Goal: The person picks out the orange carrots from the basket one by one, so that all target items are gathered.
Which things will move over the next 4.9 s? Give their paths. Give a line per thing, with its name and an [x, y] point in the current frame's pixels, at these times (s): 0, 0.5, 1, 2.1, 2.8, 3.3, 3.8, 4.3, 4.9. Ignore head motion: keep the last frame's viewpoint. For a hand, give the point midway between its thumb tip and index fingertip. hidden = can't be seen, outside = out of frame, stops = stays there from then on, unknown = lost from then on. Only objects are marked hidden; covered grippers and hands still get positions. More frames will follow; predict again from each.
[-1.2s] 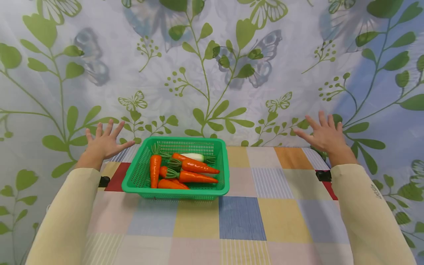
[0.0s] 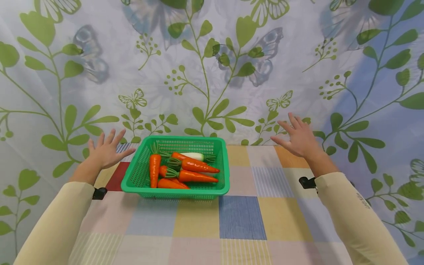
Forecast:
right hand: [280, 130] [265, 137] [252, 145] [221, 160] [203, 166] [195, 167] [190, 163] [188, 159] [189, 162]

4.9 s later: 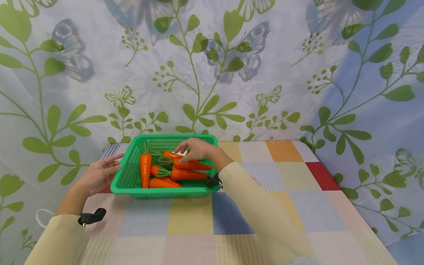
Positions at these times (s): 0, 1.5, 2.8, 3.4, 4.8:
orange carrot: [189, 164] [189, 165] [190, 160] [193, 154] [203, 145]
right hand: [179, 158] [179, 163] [179, 155] [182, 150] [196, 136]

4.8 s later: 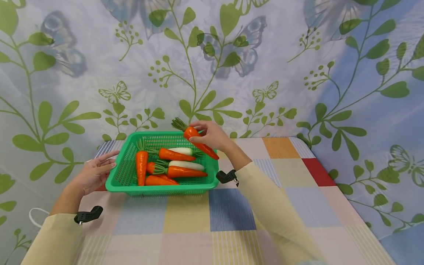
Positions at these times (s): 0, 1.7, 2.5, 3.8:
orange carrot: [199, 142] [228, 152] [236, 160] [238, 165]
right hand: [192, 133] [228, 140] [239, 149] [240, 154]

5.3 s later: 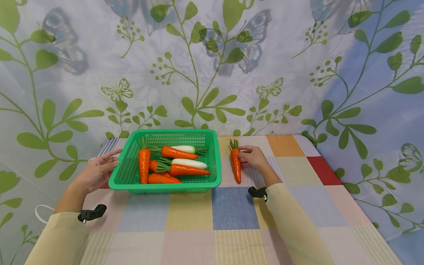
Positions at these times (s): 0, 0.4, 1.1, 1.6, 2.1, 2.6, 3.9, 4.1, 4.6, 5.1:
right hand: [241, 151] [240, 152] [242, 149] [240, 144] [227, 138] [214, 133] [177, 139] [174, 141] [167, 146] [164, 150]

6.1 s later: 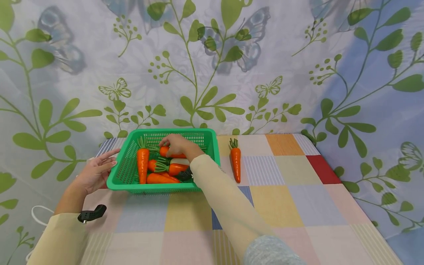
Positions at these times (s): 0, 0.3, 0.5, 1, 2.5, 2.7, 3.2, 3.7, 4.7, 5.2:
orange carrot: [174, 154] [174, 154] [174, 154] [174, 151] [181, 148] [180, 144] [184, 141] [186, 135] [197, 136] [207, 137]
right hand: [165, 152] [165, 152] [165, 151] [164, 148] [172, 140] [172, 136] [178, 129] [183, 121] [198, 121] [209, 122]

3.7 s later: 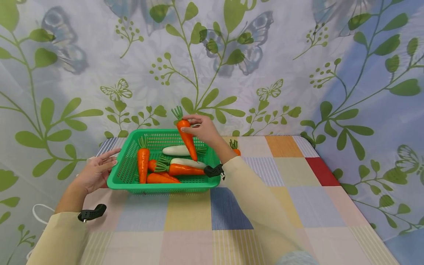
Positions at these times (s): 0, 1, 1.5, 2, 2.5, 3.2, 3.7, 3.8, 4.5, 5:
orange carrot: [187, 138] [198, 139] [208, 140] [219, 143] [233, 152] [247, 160] [250, 163] stops
right hand: [184, 124] [199, 124] [210, 125] [222, 127] [237, 136] [252, 146] [253, 149] stops

